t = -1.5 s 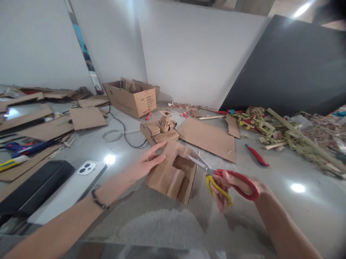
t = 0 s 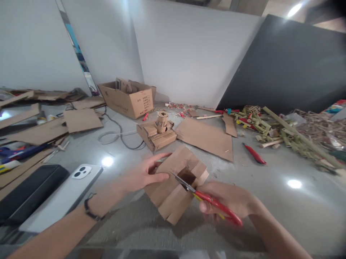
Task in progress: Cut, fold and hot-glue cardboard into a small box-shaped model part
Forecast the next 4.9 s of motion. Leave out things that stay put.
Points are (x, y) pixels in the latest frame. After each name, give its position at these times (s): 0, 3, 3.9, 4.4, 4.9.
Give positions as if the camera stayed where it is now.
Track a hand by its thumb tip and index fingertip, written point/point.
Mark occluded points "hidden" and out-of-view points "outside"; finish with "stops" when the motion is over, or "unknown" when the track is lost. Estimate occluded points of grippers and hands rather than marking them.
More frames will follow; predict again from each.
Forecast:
left hand: (171, 175)/(173, 155) (165, 171)/(168, 158) (164, 171)/(169, 159) (165, 169)/(168, 161) (164, 169)/(168, 162)
right hand: (195, 208)/(208, 213) (193, 203)/(199, 213) (189, 204)/(191, 211) (188, 205)/(192, 211) (189, 206)/(195, 209)

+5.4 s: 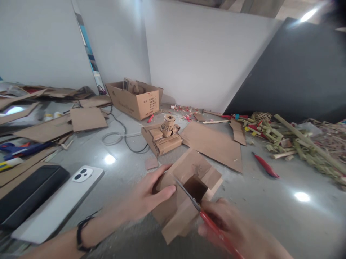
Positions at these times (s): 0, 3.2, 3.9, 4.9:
red and yellow scissors: (206, 217) (221, 202) (217, 205) (214, 192)
folded cardboard piece with square cutout: (185, 193) (179, 189) (174, 197) (177, 188)
left hand: (174, 185)/(177, 168) (166, 170)/(172, 155) (170, 173)/(177, 167) unknown
right hand: (197, 227)/(201, 229) (210, 210)/(225, 217) (213, 217)/(224, 219) (214, 205)/(216, 209)

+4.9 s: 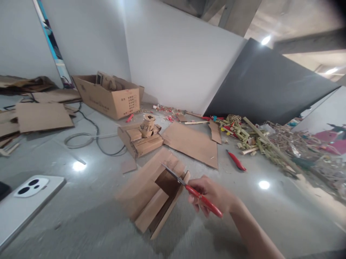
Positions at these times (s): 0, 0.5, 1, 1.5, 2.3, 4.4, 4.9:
red and yellow scissors: (191, 189) (191, 191) (190, 188) (185, 191) (185, 189) (185, 201) (175, 196)
folded cardboard piece with square cutout: (156, 190) (156, 190) (152, 188) (152, 190) (152, 190) (151, 187) (149, 184)
right hand: (191, 201)/(193, 205) (186, 202)/(193, 204) (183, 199)/(193, 202) (180, 199)/(189, 203) (178, 197)/(191, 204) (186, 209)/(188, 217) (177, 208)/(180, 209)

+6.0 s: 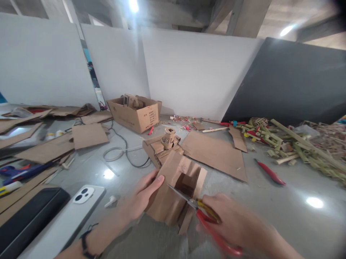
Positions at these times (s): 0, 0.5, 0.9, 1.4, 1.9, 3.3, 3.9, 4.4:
red and yellow scissors: (201, 212) (202, 211) (203, 212) (202, 213) (202, 212) (205, 209) (207, 207) (204, 209)
folded cardboard piece with square cutout: (176, 190) (177, 190) (177, 190) (177, 190) (177, 189) (178, 186) (175, 183) (176, 184)
right hand: (202, 218)/(206, 227) (206, 215)/(209, 221) (205, 217)/(211, 223) (208, 219)/(210, 224) (206, 218)/(211, 224) (207, 214)/(212, 217) (210, 211)/(213, 213) (207, 213)/(212, 215)

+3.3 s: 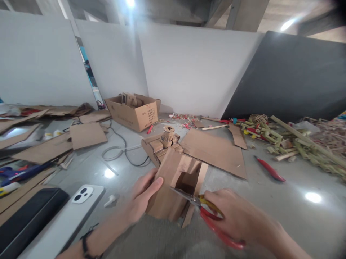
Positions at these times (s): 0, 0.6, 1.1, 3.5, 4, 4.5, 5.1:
red and yellow scissors: (204, 207) (206, 205) (203, 207) (186, 215) (191, 204) (193, 201) (194, 200)
folded cardboard piece with square cutout: (177, 185) (175, 181) (175, 183) hidden (173, 164) stops
left hand: (163, 177)/(167, 180) (158, 173)/(164, 169) (159, 175)/(165, 174) unknown
right hand: (207, 212)/(211, 215) (210, 209)/(213, 210) (207, 211)/(212, 213) (179, 224)/(185, 227) (188, 213)/(193, 207) (193, 210)/(197, 203) (197, 207)/(199, 200)

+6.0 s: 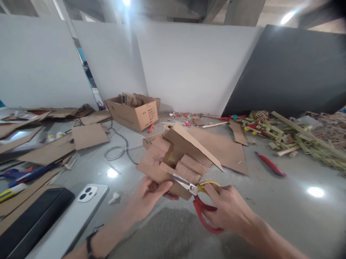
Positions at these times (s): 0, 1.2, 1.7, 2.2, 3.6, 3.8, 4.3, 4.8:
red and yellow scissors: (199, 196) (198, 199) (197, 202) (197, 203) (200, 197) stops
left hand: (175, 182)/(174, 182) (177, 183)/(178, 191) (177, 186)/(176, 186) (177, 188)/(177, 187) (167, 175)/(178, 189) (163, 172)/(177, 180) (164, 173)/(178, 176) (164, 176)/(176, 179)
right hand: (205, 200)/(205, 196) (205, 202)/(204, 199) (196, 216)/(202, 202) (198, 207)/(202, 201) (204, 200)/(208, 194) stops

